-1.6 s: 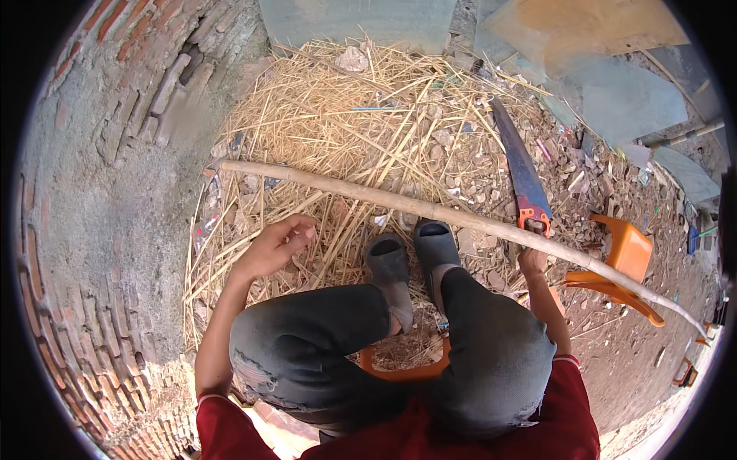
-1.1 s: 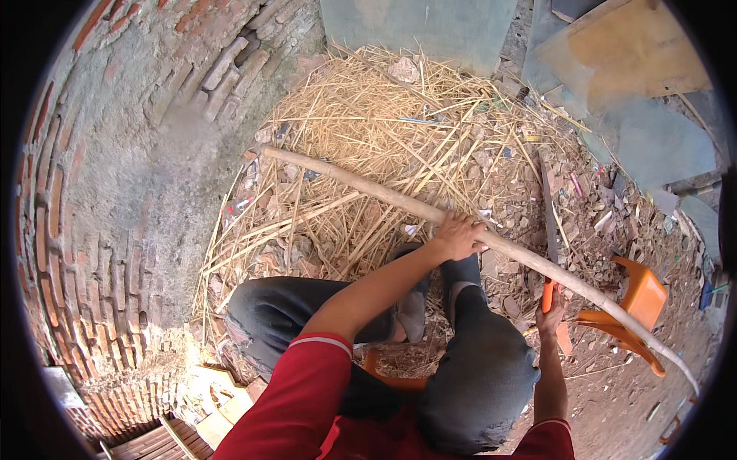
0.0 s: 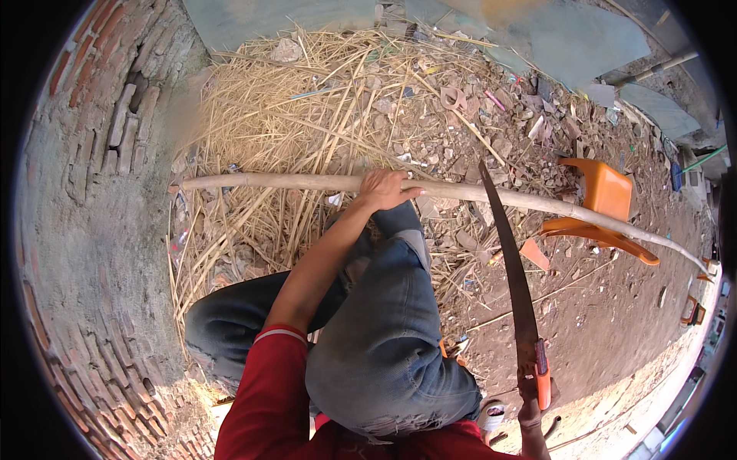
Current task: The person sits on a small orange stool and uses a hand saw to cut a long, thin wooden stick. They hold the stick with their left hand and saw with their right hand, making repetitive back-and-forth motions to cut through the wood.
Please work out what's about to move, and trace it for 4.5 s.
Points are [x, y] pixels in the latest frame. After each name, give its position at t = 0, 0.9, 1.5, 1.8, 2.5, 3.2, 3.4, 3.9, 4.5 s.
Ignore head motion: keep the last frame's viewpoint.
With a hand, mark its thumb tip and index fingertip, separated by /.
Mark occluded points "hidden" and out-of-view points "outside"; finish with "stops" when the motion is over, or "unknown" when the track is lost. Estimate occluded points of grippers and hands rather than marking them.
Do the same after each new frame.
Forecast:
hand saw with orange handle: [517, 287] [590, 223] [565, 181] [570, 176] [515, 202] [467, 236] [464, 254] [466, 194] [491, 291]
long wooden stick: [432, 189] [434, 199] [438, 199] [447, 195] [456, 193] [463, 193] [462, 193] [453, 188] [453, 188]
left hand: [421, 195]/[400, 185] [394, 200]/[370, 190] [402, 202]/[377, 187] [414, 200]/[387, 184] [460, 203]/[448, 183] [432, 197]/[435, 191] [434, 201]/[437, 186] [210, 259]/[215, 252] [297, 337]/[304, 337]
right hand: [526, 382]/[529, 375] [554, 247]/[562, 243] [574, 216]/[568, 202] [580, 194]/[576, 187] [483, 286]/[484, 280] [452, 286]/[454, 295] [450, 301]/[453, 310] [469, 291]/[471, 288] [470, 357]/[472, 356]

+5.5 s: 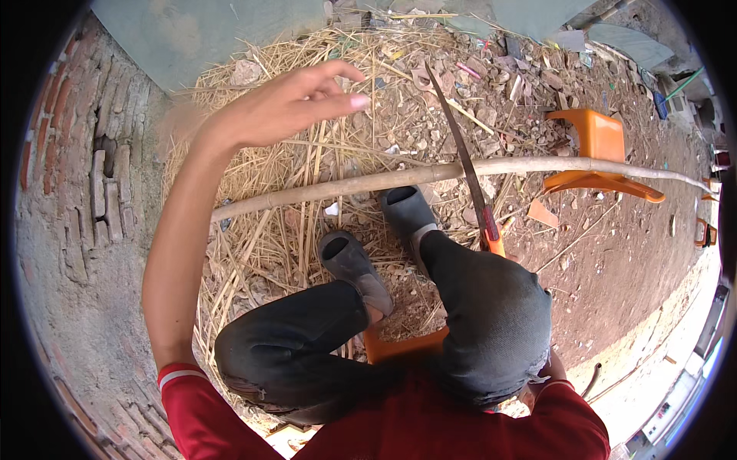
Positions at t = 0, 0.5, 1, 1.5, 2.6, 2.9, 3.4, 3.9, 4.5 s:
hand saw with orange handle: [472, 178] [463, 188] [459, 201] [469, 177] [466, 160] [467, 218] [472, 183] [465, 151] [469, 189]
long wooden stick: [455, 170] [451, 167] [449, 171] [459, 138] [458, 141] stops
left hand: [351, 113]/[347, 91] [432, 182]/[424, 164] [421, 182]/[413, 174] [432, 155]/[422, 146] [422, 158]/[417, 150] stops
right hand: [483, 273]/[483, 272] [462, 264]/[463, 268] [458, 271]/[461, 275] [466, 251]/[469, 260] [463, 235]/[467, 243] [466, 284]/[466, 280] [468, 260]/[468, 256] [461, 231]/[464, 239] [466, 265]/[470, 261]

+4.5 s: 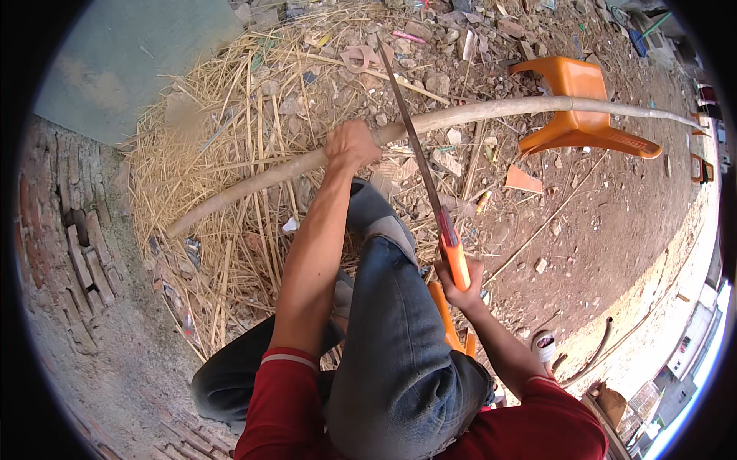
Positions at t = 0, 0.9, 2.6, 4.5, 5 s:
hand saw with orange handle: [427, 178] [437, 221] [432, 173] [437, 201] [433, 186]
long wooden stick: [405, 128] [405, 122] [404, 109] [397, 98] [397, 98]
left hand: [371, 153]/[362, 144] [374, 134]/[363, 127] [371, 132]/[362, 126] unknown
right hand: [436, 264]/[441, 258] [442, 285]/[443, 279] [436, 252]/[440, 253] [439, 282]/[447, 287] [443, 278]/[444, 282]

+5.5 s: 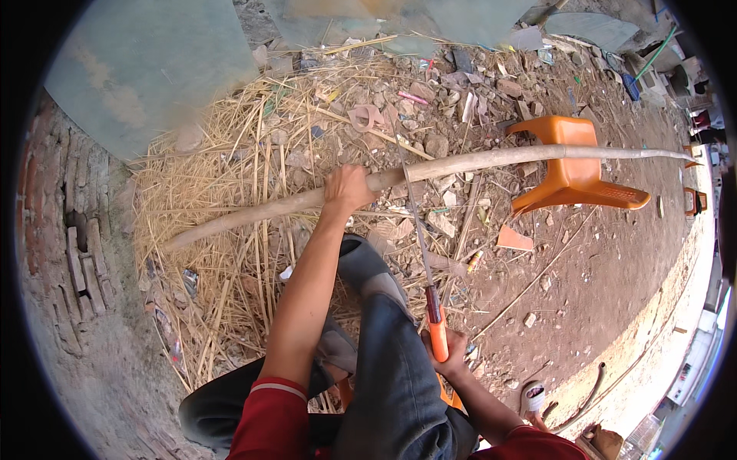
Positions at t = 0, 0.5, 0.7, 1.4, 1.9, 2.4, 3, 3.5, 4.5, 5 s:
hand saw with orange handle: [424, 253] [423, 228] [427, 243] [432, 270] [426, 203] [449, 206] [433, 270] [420, 237] [426, 206] [427, 240]
left hand: [376, 194]/[363, 178] [366, 200]/[359, 192] [370, 207]/[363, 197] [369, 200]/[361, 192] [363, 206]/[355, 198] [367, 202]/[357, 194] [362, 200]/[358, 193] [365, 203]/[357, 194] [363, 184]/[358, 176] [370, 191]/[362, 183]
right hand: [424, 334]/[431, 341] [429, 316]/[434, 324] [432, 309]/[436, 316] [431, 334]/[434, 337] [430, 289]/[433, 297] [449, 316]/[455, 316] [436, 352]/[439, 353] [422, 312]/[426, 314] [429, 295]/[434, 300] [428, 314]/[434, 319]

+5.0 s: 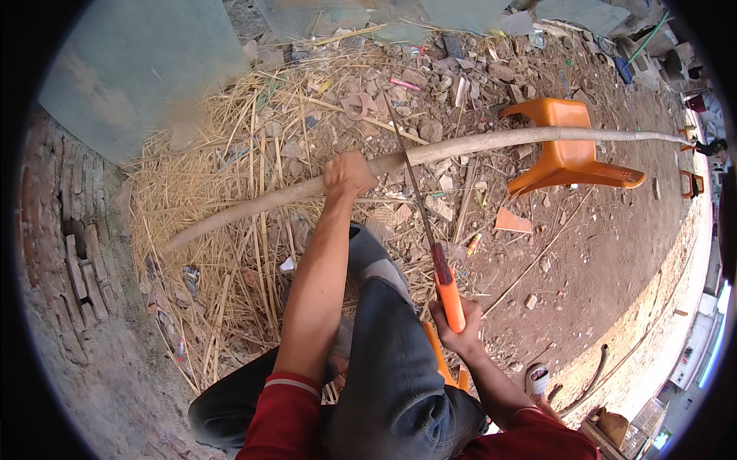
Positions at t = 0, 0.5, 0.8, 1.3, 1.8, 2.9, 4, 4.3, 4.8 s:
hand saw with orange handle: [427, 227] [430, 241] [433, 238] [434, 243] [434, 241] [410, 184] [424, 253] [429, 250] [420, 190]
long wooden stick: [404, 159] [400, 154] [397, 155] [402, 161] [407, 152] [398, 155] [391, 155] stops
left hand: [369, 181]/[361, 173] [365, 176]/[357, 169] [361, 177]/[352, 169] [362, 185]/[354, 175] [356, 175]/[349, 168] [357, 177]/[351, 169] [354, 178]/[349, 169] [348, 171]/[343, 164] [350, 172]/[346, 165]
right hand: [432, 300]/[438, 305] [436, 314]/[446, 324] [441, 312]/[446, 317] [443, 331]/[449, 339] [438, 314]/[443, 321] [416, 260]/[421, 268] [421, 305]/[423, 301] [440, 326]/[442, 328] [437, 266]/[440, 261]

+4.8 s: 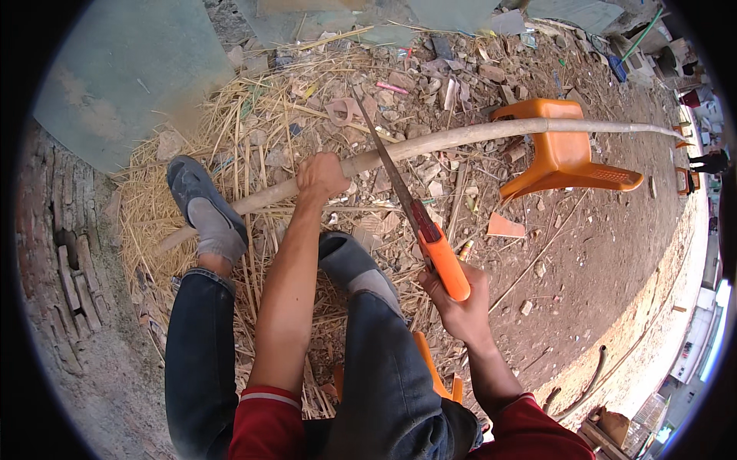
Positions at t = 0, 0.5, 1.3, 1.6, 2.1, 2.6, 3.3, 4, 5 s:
hand saw with orange handle: [405, 198] [479, 167] [421, 258] [406, 214] [420, 254] [402, 187] [408, 242] [425, 200] [394, 176]
left hand: [337, 179]/[332, 171] [343, 180]/[337, 169] [352, 179]/[344, 168] [343, 181]/[339, 172] [343, 184]/[339, 174] [353, 189]/[347, 179] [345, 196]/[339, 185] [343, 183]/[338, 174] [345, 182]/[340, 174]
right hand: [423, 279]/[427, 273] [477, 292]/[482, 285] [423, 330]/[427, 334] [416, 292]/[418, 292] [424, 337]/[424, 333] [408, 258]/[415, 266] [422, 314]/[425, 315] [433, 295]/[436, 294] [410, 245]/[414, 249]

